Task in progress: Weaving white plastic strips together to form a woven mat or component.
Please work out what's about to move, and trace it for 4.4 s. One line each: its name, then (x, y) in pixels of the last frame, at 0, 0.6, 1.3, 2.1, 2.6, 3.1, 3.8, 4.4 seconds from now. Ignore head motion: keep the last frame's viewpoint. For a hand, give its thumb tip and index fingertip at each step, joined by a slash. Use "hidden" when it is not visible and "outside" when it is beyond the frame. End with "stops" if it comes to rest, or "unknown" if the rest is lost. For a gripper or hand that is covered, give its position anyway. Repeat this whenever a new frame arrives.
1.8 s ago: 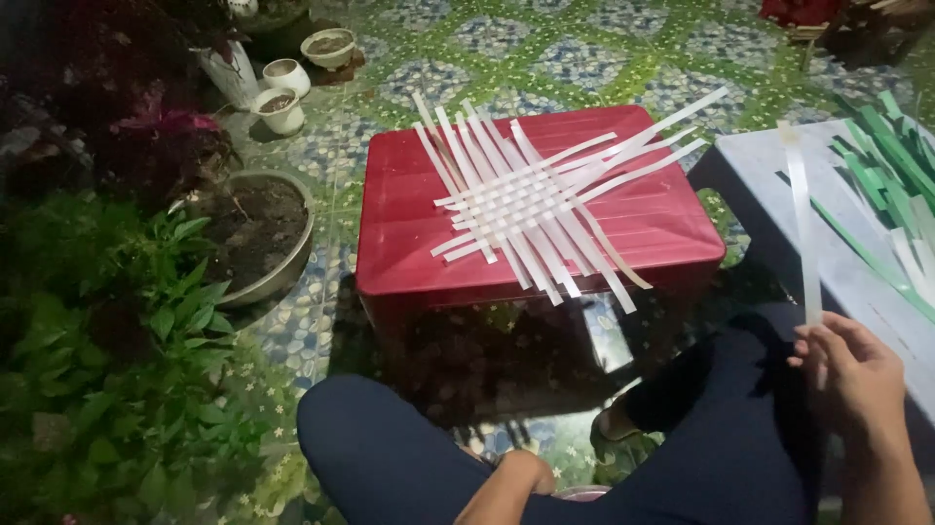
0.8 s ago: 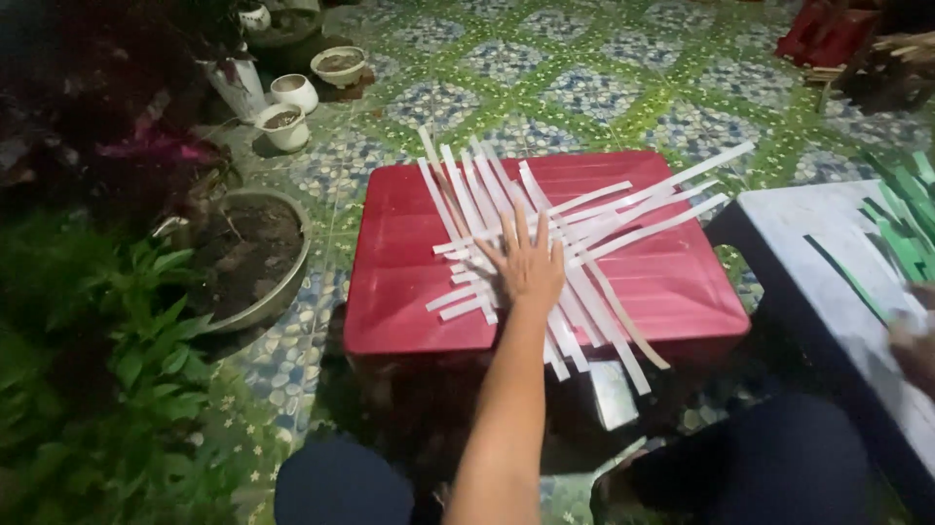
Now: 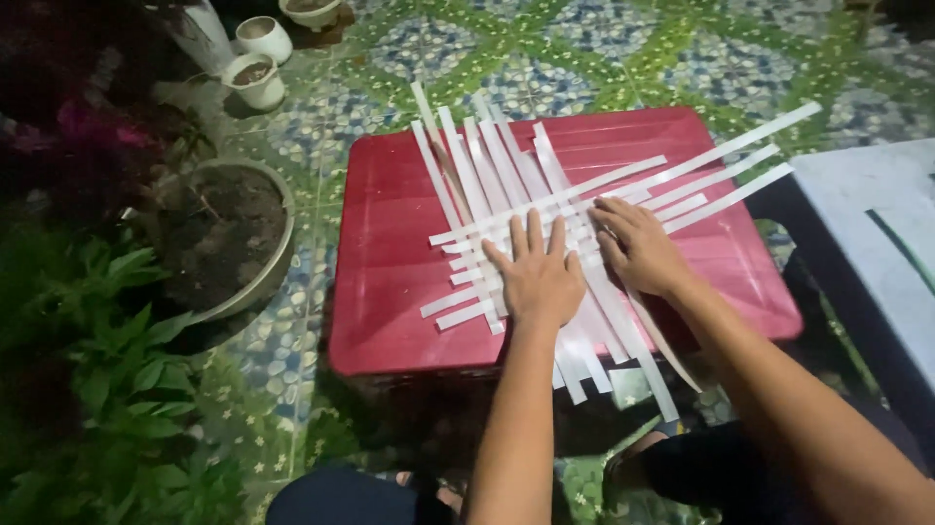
left hand: (572, 252)/(559, 218) (569, 252)/(558, 219) (568, 251)/(561, 218) (563, 251)/(554, 218) (561, 248)/(552, 216) (559, 250)/(551, 217) (560, 247)/(524, 212) (566, 246)/(503, 205)
right hand: (600, 236)/(590, 211) (606, 238)/(588, 217) (597, 248)/(574, 225) (592, 223)/(580, 194) (584, 227)/(564, 209) (579, 228)/(560, 209) (564, 204)/(546, 187) (564, 207)/(551, 190)

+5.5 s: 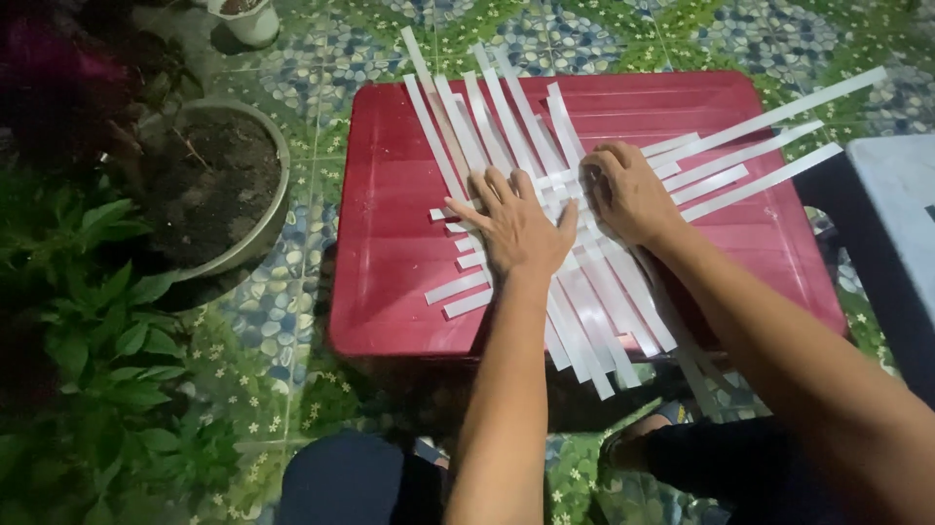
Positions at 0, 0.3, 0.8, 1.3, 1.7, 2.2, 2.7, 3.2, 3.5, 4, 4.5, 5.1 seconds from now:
woven mat of white plastic strips: (535, 225) (533, 222) (533, 225) (533, 228) (533, 230) (534, 230) (535, 230) (556, 229) (570, 251) (570, 251) (550, 262) (538, 256)
left hand: (572, 202)/(515, 176) (558, 191)/(520, 177) (546, 190)/(521, 180) (541, 189)/(517, 183) (540, 190)/(517, 185) (540, 185)/(517, 187) (542, 180)/(517, 184) (542, 181)/(530, 187) (476, 219)/(468, 188) (540, 313)/(500, 235) (549, 353)/(500, 247) (545, 346)/(496, 238)
right hand: (595, 181)/(581, 162) (595, 183)/(582, 164) (597, 180)/(581, 166) (598, 178)/(583, 167) (597, 177)/(581, 167) (595, 179)/(582, 168) (598, 178)/(584, 169) (625, 169)/(605, 151) (779, 213)/(758, 169) (688, 320)/(696, 251) (584, 337)/(566, 208) (566, 324)/(524, 188)

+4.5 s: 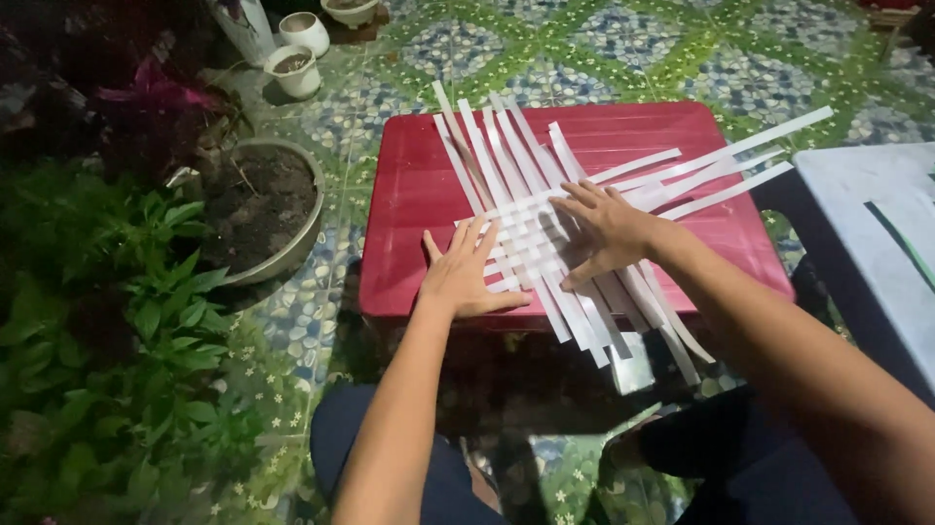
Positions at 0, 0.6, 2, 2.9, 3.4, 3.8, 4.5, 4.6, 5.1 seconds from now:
woven mat of white plastic strips: (538, 239) (529, 236) (518, 234) (519, 232) (537, 235) stops
left hand: (534, 302)/(498, 227) (531, 297)/(494, 221) (526, 297)/(487, 221) (523, 295)/(489, 220) (526, 230)/(496, 210) (533, 214)/(501, 190) (573, 244)/(533, 200) (572, 243)/(535, 200) (558, 232)/(537, 202)
right hand: (565, 296)/(550, 199) (551, 287)/(518, 185) (558, 283)/(498, 200) (569, 255)/(527, 186) (609, 267)/(587, 189) (600, 270)/(572, 184) (592, 261)/(560, 187) stops

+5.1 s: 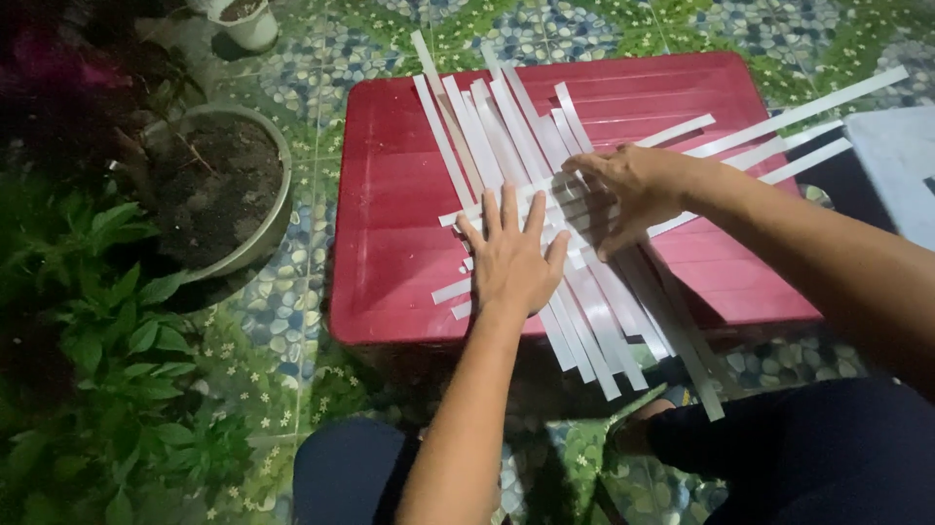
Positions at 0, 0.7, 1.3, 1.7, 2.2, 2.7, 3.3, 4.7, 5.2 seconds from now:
left hand: (566, 235)/(539, 194) (558, 235)/(545, 199) (452, 269)/(437, 227) (325, 418)/(304, 408) (425, 383)/(375, 347) (601, 259)/(533, 223) (590, 252)/(530, 210) unknown
right hand: (604, 265)/(572, 171) (601, 259)/(567, 175) (708, 267)/(713, 147) (831, 433)/(851, 390) (815, 359)/(812, 328) (583, 176)/(571, 159) (565, 184)/(557, 167) outside outside

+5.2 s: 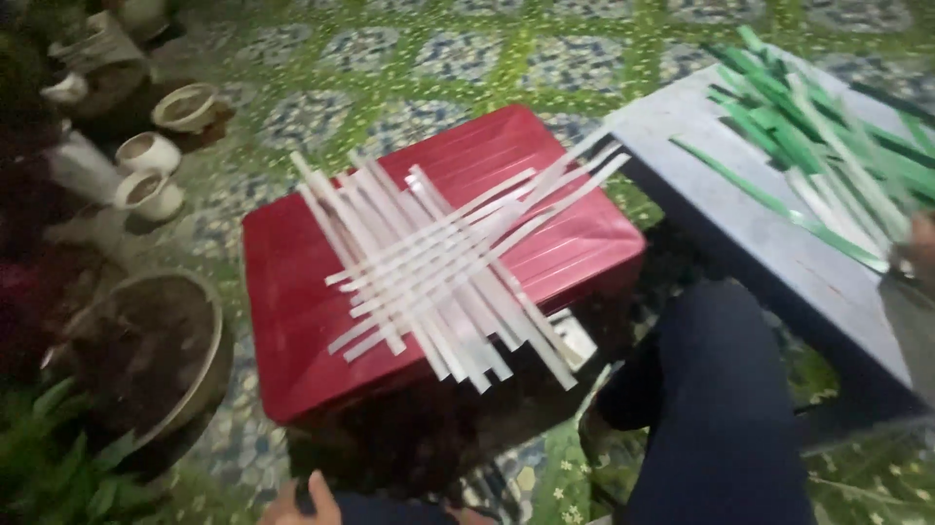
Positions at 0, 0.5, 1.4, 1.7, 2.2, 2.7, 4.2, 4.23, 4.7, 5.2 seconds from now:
single white plastic strip: (894, 226) (821, 121) (629, 212) (685, 267) (612, 304) (605, 320) (616, 320) (617, 320) (612, 303) (613, 305)
left hand: (315, 470)/(300, 483) (316, 473)/(306, 489) (298, 480)/(281, 478) (377, 394)/(341, 366) (491, 264)/(473, 239) (502, 266)/(486, 245) (506, 259)/(496, 242) stops
right hand: (904, 209)/(901, 223) (815, 160)/(802, 140) (627, 217)/(626, 205) (683, 271)/(684, 263) (608, 307)/(608, 289) (603, 324)/(601, 309) (615, 321)/(614, 302) (616, 321)/(614, 301) (610, 310)/(608, 292) (610, 308)/(612, 291)

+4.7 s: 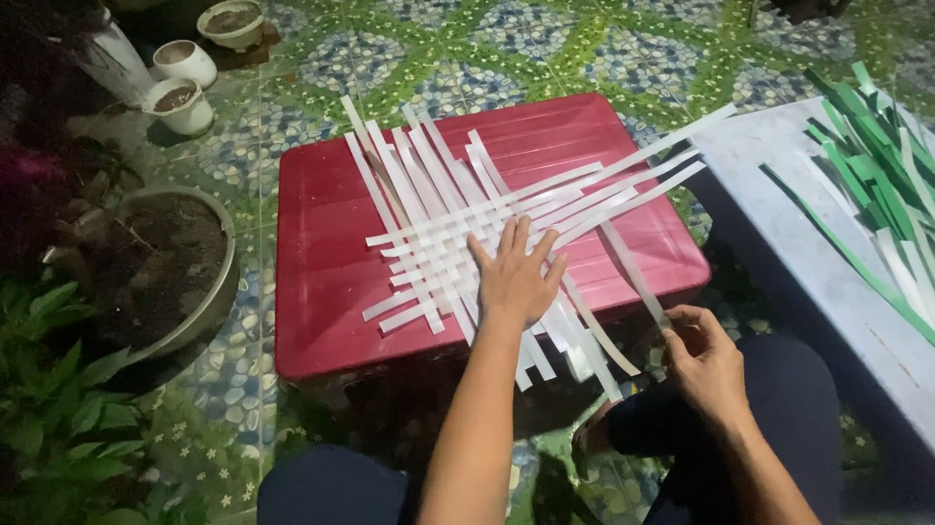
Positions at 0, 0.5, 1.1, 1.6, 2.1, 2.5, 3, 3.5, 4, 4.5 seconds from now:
single white plastic strip: (668, 328) (669, 330) (669, 321) (681, 303) (684, 309) (684, 308) (687, 307) (702, 305) (708, 296) (691, 269)
right hand: (664, 335)/(666, 315) (665, 333)/(671, 316) (662, 326)/(663, 321) (676, 295)/(673, 304) (682, 302)/(677, 307) (679, 294)/(671, 297) (675, 278)/(672, 289) (663, 231)/(667, 230) (650, 226)/(656, 212) (639, 231)/(644, 226)

